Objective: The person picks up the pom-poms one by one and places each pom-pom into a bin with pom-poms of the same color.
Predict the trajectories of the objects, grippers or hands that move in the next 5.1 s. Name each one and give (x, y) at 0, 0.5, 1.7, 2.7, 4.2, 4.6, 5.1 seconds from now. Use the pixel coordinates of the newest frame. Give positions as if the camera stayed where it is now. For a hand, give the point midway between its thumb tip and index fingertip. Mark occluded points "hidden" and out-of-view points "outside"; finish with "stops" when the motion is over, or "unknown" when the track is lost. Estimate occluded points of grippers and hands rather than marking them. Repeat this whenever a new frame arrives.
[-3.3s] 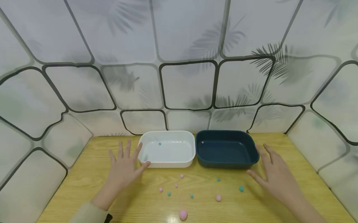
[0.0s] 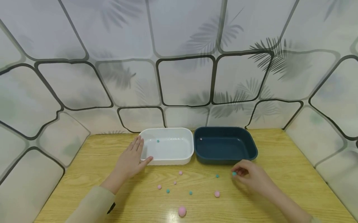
larger teal pom-pom: (234, 174) (223, 159) (191, 138) (179, 135) (166, 142) stops
right hand: (231, 175) (221, 160) (190, 139) (178, 135) (186, 133) (194, 138) (207, 147)

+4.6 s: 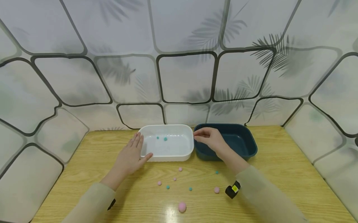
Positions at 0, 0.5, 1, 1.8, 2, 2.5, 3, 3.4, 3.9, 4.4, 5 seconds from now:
right hand: (194, 136) (207, 144) (219, 154) (223, 167) (221, 168) (218, 170) (217, 171) stops

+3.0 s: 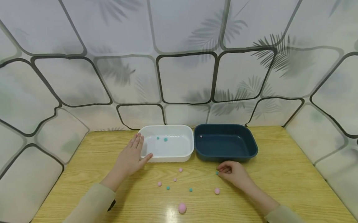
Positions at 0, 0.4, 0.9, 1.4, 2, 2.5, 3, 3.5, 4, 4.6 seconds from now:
small teal pom-pom: (217, 173) (216, 173) (215, 172) (215, 172) (215, 172) (217, 172) (212, 169) (207, 154) (196, 143) (184, 135)
right hand: (217, 172) (216, 173) (215, 173) (215, 174) (215, 172) (217, 172) (212, 169) (207, 155) (197, 143) (184, 136)

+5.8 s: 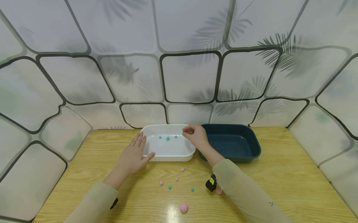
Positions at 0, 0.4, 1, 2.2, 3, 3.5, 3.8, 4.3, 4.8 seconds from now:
small teal pom-pom: (192, 190) (192, 190) (192, 190) (192, 190) (192, 190) (193, 189) (193, 189) (193, 188) (192, 181)
right hand: (183, 132) (183, 134) (183, 145) (190, 176) (192, 188) (192, 189) (192, 189) (192, 188) (192, 182)

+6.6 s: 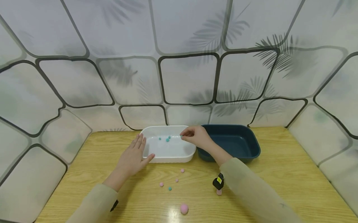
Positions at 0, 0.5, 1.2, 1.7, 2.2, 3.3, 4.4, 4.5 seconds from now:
small teal pom-pom: (181, 136) (179, 135) (159, 150) stops
right hand: (181, 137) (179, 134) (181, 131) (181, 131) (181, 135) (174, 163) (166, 182) (166, 182)

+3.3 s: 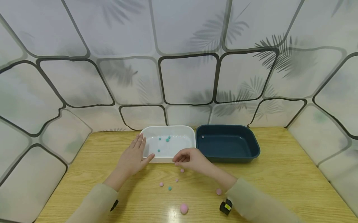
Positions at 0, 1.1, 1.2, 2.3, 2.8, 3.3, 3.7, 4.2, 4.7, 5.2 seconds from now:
small teal pom-pom: (170, 188) (170, 188) (170, 188) (169, 188) (169, 187) (168, 180) (170, 160) (177, 142) (180, 137) (181, 134)
right hand: (174, 163) (166, 182) (166, 182) (167, 189) (168, 189) (168, 180) (170, 160) (177, 142) (181, 137) (181, 134)

